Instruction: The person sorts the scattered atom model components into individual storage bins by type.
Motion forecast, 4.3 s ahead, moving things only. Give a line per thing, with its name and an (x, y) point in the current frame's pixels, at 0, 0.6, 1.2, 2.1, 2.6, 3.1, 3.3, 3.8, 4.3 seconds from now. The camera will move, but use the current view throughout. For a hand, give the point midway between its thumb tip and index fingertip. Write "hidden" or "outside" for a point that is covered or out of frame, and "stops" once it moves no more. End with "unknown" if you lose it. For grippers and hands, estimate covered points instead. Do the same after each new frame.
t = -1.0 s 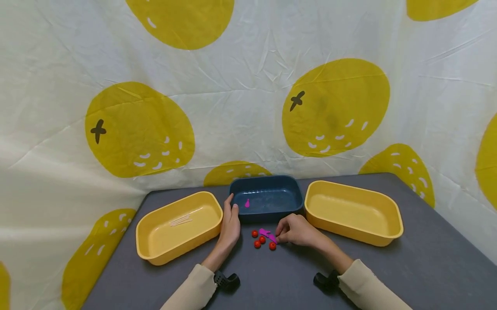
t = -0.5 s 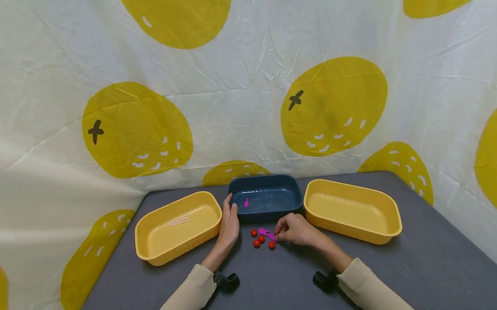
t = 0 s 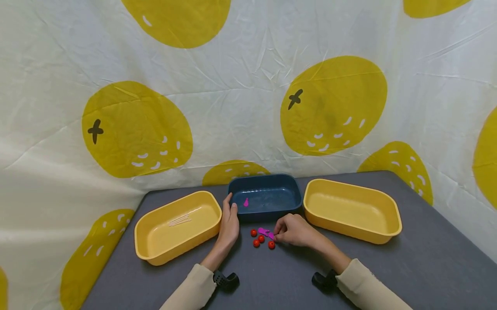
pink teardrop-shaped model piece: (270, 235) (270, 237) (272, 237) (275, 234) (275, 230) (275, 230) (275, 230) stops
right hand: (280, 239) (281, 240) (282, 238) (284, 233) (285, 229) (285, 228) stops

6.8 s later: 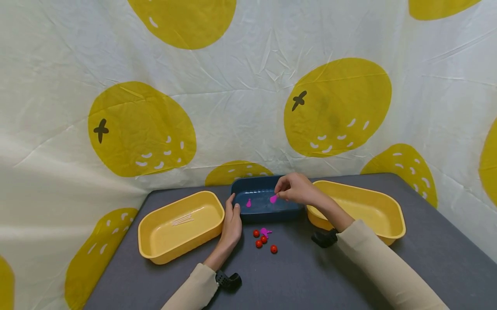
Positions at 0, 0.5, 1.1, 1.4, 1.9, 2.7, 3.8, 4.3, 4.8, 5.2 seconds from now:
pink teardrop-shaped model piece: (274, 198) (269, 196) (265, 193) (264, 193) (261, 193) (260, 200) stops
right hand: (282, 197) (278, 193) (272, 191) (272, 191) (268, 189) (266, 196) stops

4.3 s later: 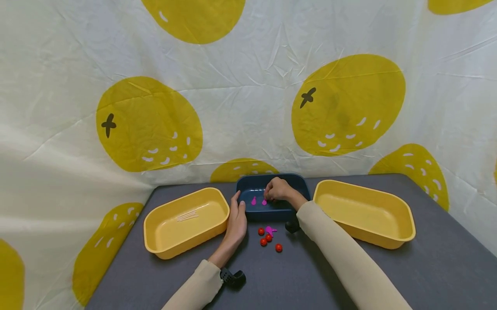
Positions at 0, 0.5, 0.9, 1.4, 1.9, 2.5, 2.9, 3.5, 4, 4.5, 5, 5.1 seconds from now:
right hand: (270, 199) (270, 199) (271, 197) (272, 194) (277, 193) (285, 201) (288, 209) (288, 226) (282, 232) (280, 233) (283, 234) (284, 234)

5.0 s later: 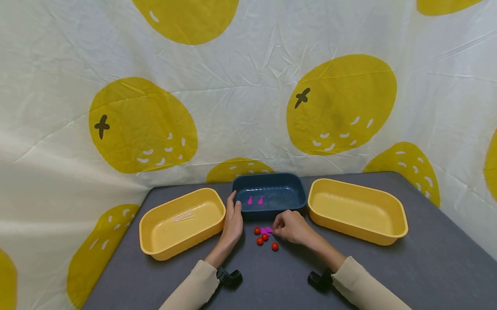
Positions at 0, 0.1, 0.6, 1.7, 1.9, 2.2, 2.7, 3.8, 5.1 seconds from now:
pink teardrop-shaped model piece: (269, 230) (270, 229) (275, 232) (279, 233) (279, 233) (280, 233) (280, 233) (282, 227) (284, 220)
right hand: (279, 233) (280, 233) (285, 231) (287, 230) (287, 230) (286, 230) (287, 229) (288, 223) (289, 214)

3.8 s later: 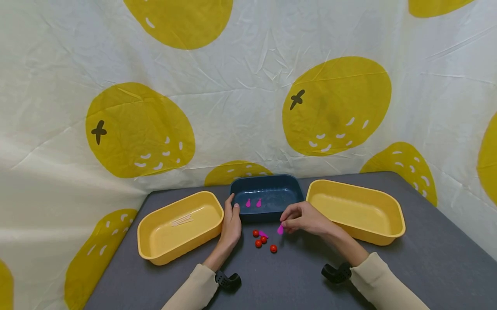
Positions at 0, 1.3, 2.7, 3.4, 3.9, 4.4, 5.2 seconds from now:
pink teardrop-shaped model piece: (280, 229) (282, 222) (280, 209) (278, 203) (276, 197) (275, 191) (269, 187)
right hand: (287, 224) (287, 215) (285, 204) (284, 197) (282, 193) (281, 186) (274, 183)

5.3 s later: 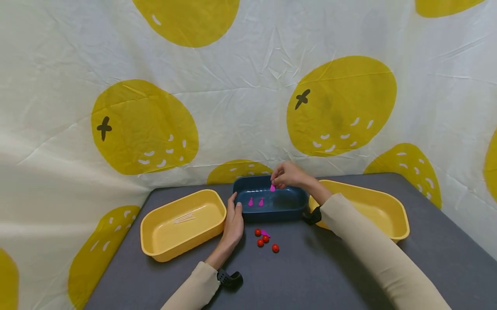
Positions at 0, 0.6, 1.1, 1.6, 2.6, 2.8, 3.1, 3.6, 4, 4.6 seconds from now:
pink teardrop-shaped model piece: (273, 188) (271, 193) (271, 197) (271, 200) stops
right hand: (277, 183) (275, 188) (275, 193) (275, 196) (275, 198) (275, 197) (277, 194) (282, 195) (283, 201) (281, 231)

